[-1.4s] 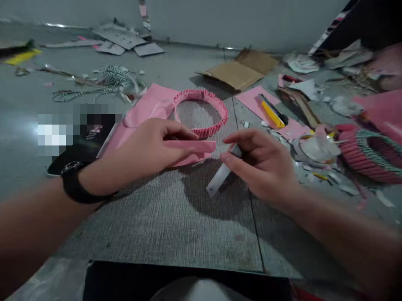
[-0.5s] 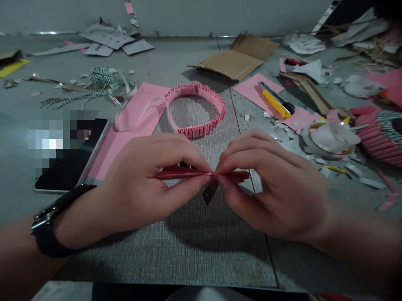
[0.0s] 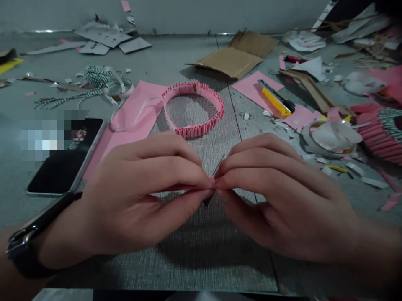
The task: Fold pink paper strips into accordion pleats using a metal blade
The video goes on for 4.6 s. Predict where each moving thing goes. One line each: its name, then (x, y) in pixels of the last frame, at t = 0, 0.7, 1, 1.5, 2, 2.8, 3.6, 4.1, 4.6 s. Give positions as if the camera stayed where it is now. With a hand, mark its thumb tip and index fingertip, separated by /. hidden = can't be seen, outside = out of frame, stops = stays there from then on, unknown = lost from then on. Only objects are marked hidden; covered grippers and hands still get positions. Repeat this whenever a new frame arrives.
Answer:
folded pink paper strip: (204, 186) (199, 179) (190, 173) (189, 164) (194, 162) (207, 145) (208, 154) (196, 155) (193, 143)
metal cutter blade: (215, 177) (215, 177) (215, 177) (215, 177) (215, 177) (215, 177) (215, 177) (215, 177) (191, 199)
left hand: (203, 182)/(214, 191) (206, 175)/(205, 184) (202, 172)/(200, 181) (197, 160)/(194, 166) (196, 159)/(194, 167) (192, 145)/(177, 157) (188, 145)/(198, 138) (182, 154)/(191, 156) (201, 156)/(181, 145)
right hand: (220, 186)/(214, 198) (230, 181)/(226, 190) (228, 168)/(235, 173) (229, 153)/(238, 161) (228, 156)/(229, 158) (238, 142)/(235, 151) (232, 140)/(231, 143) (233, 149)/(218, 142) (201, 195)/(205, 194)

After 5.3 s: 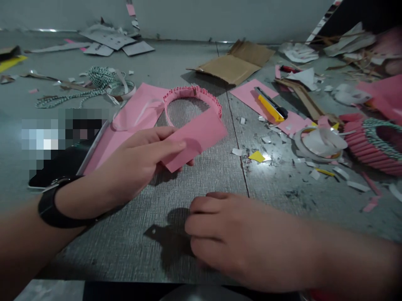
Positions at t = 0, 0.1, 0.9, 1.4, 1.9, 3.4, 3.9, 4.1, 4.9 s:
folded pink paper strip: (195, 140) (197, 142) (195, 146) (195, 146) (199, 147) (198, 161) (199, 163) (200, 164) (199, 168)
metal cutter blade: (176, 231) (174, 234) (191, 193) (204, 163) (204, 157) hidden hidden hidden hidden
left hand: (191, 140)/(182, 162) (193, 143)/(183, 165) (202, 157)/(195, 156) (192, 145)/(193, 145) (198, 162)/(199, 154) (191, 165)/(194, 167) (193, 170)/(195, 175) (192, 170)/(194, 176) (197, 169)/(195, 175)
right hand: (196, 256)/(204, 258) (200, 252)/(196, 252) outside (211, 164)/(206, 168) (209, 155)/(224, 136) (209, 165)/(202, 171) (203, 171)/(197, 170) (204, 170)/(199, 174) (209, 166)/(204, 177)

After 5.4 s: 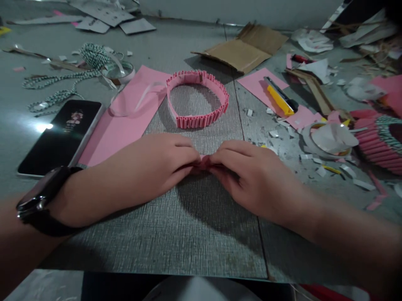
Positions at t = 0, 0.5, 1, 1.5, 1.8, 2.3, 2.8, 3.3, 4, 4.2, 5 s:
left hand: (196, 162)/(195, 171) (199, 166)/(192, 172) (195, 168)/(189, 176) (194, 168)/(189, 177) (196, 172)/(190, 176) (197, 172)/(191, 179) (193, 171)/(187, 184) (192, 176)/(193, 181) (194, 174)/(192, 180) (195, 173)/(189, 181) (195, 173)/(189, 182)
right hand: (213, 164)/(210, 172) (214, 167)/(210, 175) (212, 167)/(211, 177) (209, 171)/(207, 178) (208, 172)/(205, 179) (211, 172)/(206, 179) (210, 171)/(206, 180) (210, 172)/(209, 183) stops

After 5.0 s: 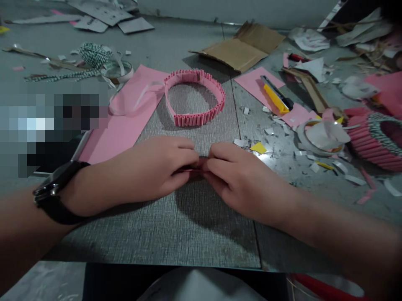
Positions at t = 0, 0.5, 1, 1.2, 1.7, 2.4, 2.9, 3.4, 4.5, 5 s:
left hand: (191, 170)/(186, 178) (190, 170)/(187, 178) (188, 168)/(187, 177) (186, 168)/(187, 178) (192, 166)/(191, 174) (192, 168)/(189, 176) (188, 165)/(191, 173) (191, 163)/(191, 171) (192, 161)/(193, 170) (199, 162)/(191, 176)
right hand: (207, 168)/(205, 180) (208, 170)/(202, 181) (206, 168)/(204, 176) (207, 167)/(205, 179) (208, 168)/(205, 178) (211, 166)/(206, 177) (208, 166)/(204, 173) (204, 165)/(202, 171) (208, 161)/(206, 168) (210, 167)/(209, 172)

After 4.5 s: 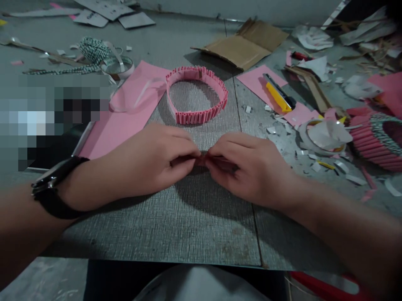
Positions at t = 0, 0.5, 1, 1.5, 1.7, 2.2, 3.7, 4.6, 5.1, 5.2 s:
folded pink paper strip: (202, 161) (206, 166) (207, 171) (207, 167) (208, 164) (207, 157) (215, 143) (212, 138) (204, 154) (206, 157)
left hand: (193, 159)/(194, 168) (201, 161)/(193, 174) (200, 161)/(194, 176) (202, 160)/(198, 172) (200, 157)/(200, 169) (196, 151)/(194, 164) (196, 145)/(201, 152) (208, 161)/(205, 151) (215, 164)/(207, 153) (217, 167)/(210, 158)
right hand: (209, 159)/(207, 167) (212, 166)/(211, 170) (211, 165)/(215, 175) (209, 162)/(212, 173) (214, 157)/(224, 173) (216, 148)/(222, 163) (225, 119)/(237, 140) (216, 134)/(227, 137) (203, 151)/(213, 144) (203, 153)/(211, 139)

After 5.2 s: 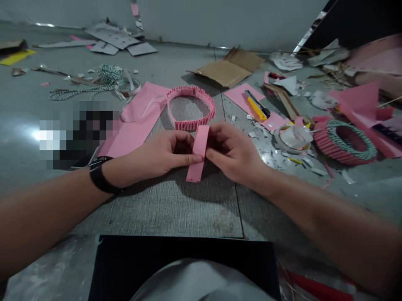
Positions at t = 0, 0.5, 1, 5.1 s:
folded pink paper strip: (199, 154) (223, 178) (235, 194) (232, 190)
metal cutter blade: hidden (265, 142) (244, 171) (258, 189)
left hand: (207, 161)/(202, 155) (213, 165)/(215, 175) (241, 216)/(235, 200) (227, 202)/(237, 183)
right hand: (196, 151)/(202, 141) (251, 133)/(253, 132) (246, 163)/(244, 165) (259, 199)/(252, 178)

